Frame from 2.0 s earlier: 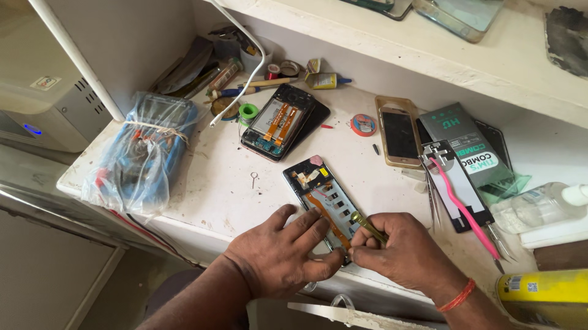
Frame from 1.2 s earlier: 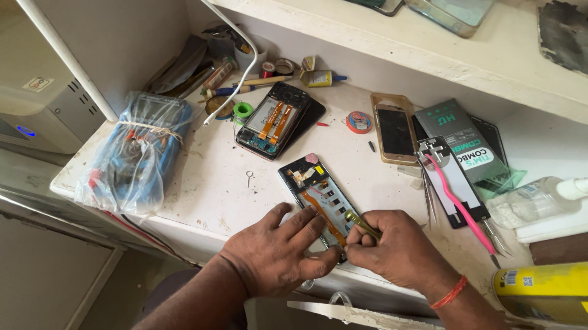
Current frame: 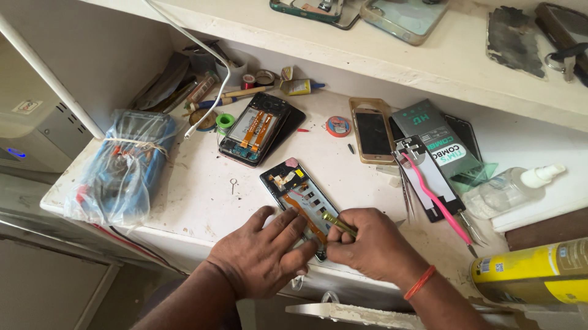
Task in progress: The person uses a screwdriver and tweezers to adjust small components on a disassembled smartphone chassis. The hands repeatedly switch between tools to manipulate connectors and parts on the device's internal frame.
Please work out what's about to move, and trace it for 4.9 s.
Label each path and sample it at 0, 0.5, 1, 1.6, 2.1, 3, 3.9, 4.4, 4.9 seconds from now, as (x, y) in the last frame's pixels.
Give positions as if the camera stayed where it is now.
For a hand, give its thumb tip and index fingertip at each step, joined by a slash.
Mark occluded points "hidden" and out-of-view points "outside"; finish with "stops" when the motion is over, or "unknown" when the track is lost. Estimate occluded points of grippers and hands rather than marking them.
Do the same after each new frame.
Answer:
yellow-green precision screwdriver: (341, 225) (341, 228) (334, 227) (333, 225) (331, 224) (336, 224) (330, 228) (351, 228) (399, 237)
left hand: (305, 268)/(315, 239) (298, 274)/(303, 243) (294, 273)/(299, 242) (292, 272)/(300, 242) (289, 269)/(305, 246) (291, 266)/(307, 247) (295, 272)/(302, 238) (295, 275)/(300, 242) (297, 279)/(298, 243)
right hand: (331, 250)/(341, 249) (327, 256)/(333, 254) (325, 255)/(332, 253) (323, 253)/(332, 252) (323, 253)/(334, 250) (325, 249)/(334, 245) (319, 252)/(331, 247) (332, 240)/(335, 240) (407, 223)/(386, 227)

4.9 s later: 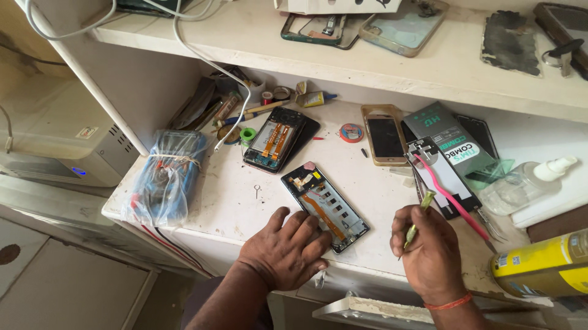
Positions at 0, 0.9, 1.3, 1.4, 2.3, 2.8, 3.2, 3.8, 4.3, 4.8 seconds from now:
yellow-green precision screwdriver: (415, 225) (416, 218) (393, 217) (384, 210) (365, 185) stops
left hand: (327, 265)/(326, 235) (329, 258)/(307, 212) (301, 227)/(279, 201) (297, 226)/(280, 199) (296, 228)/(292, 201) (302, 228)/(294, 198) stops
right hand: (421, 212)/(403, 217) (428, 205)/(401, 199) (389, 224)/(386, 196) (389, 225)/(379, 202) (360, 206)/(357, 190) (360, 207)/(358, 190) (362, 209)/(359, 195) stops

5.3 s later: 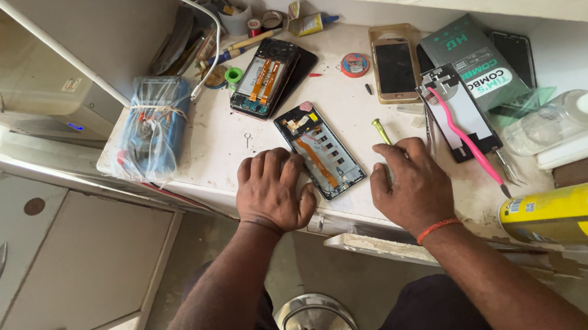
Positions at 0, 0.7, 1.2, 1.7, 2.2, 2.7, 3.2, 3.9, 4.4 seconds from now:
left hand: (308, 190)/(299, 155) (308, 190)/(299, 156) (308, 190)/(298, 156) (308, 190)/(299, 157) (308, 190)/(299, 157) (308, 190)/(297, 157) (308, 188)/(298, 156) (305, 161)/(293, 148) (304, 158)/(293, 149)
right hand: (378, 167)/(377, 149) (379, 168)/(378, 149) (379, 168)/(378, 150) (378, 167)/(377, 149) (379, 168)/(378, 149) (379, 169)/(378, 150) (378, 167)/(377, 149) (378, 163)/(376, 147) (434, 154)/(445, 133)

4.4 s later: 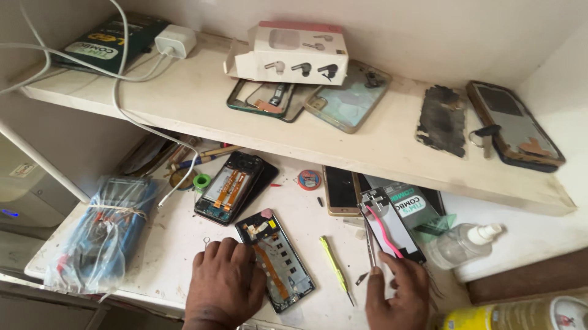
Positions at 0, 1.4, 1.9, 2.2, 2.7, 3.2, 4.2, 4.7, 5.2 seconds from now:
left hand: (256, 270)/(247, 260) (259, 272)/(253, 257) (265, 272)/(253, 260) (262, 272)/(255, 256) (278, 281)/(251, 256) outside/(287, 276) outside/(294, 309) stops
right hand: (374, 271)/(382, 253) (304, 178)/(302, 174) (289, 175)/(290, 173) (285, 170)/(288, 171) (319, 291)/(320, 286) (309, 296)/(310, 290) stops

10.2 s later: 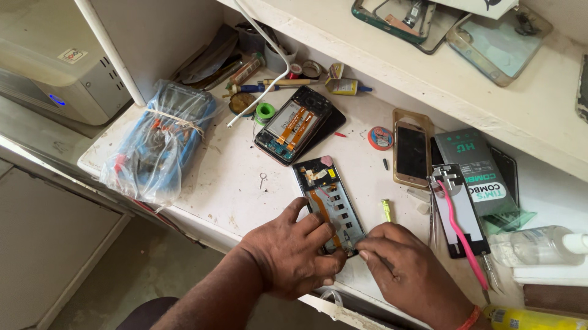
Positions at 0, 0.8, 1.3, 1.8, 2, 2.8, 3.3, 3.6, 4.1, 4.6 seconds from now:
right hand: (364, 255)/(362, 248) (363, 264)/(358, 248) (361, 270)/(358, 250) (359, 264)/(356, 246) (361, 266)/(354, 243) (361, 260)/(358, 242) (364, 275)/(355, 253) (366, 260)/(363, 240) (357, 247)/(360, 245) (361, 252)/(365, 248)

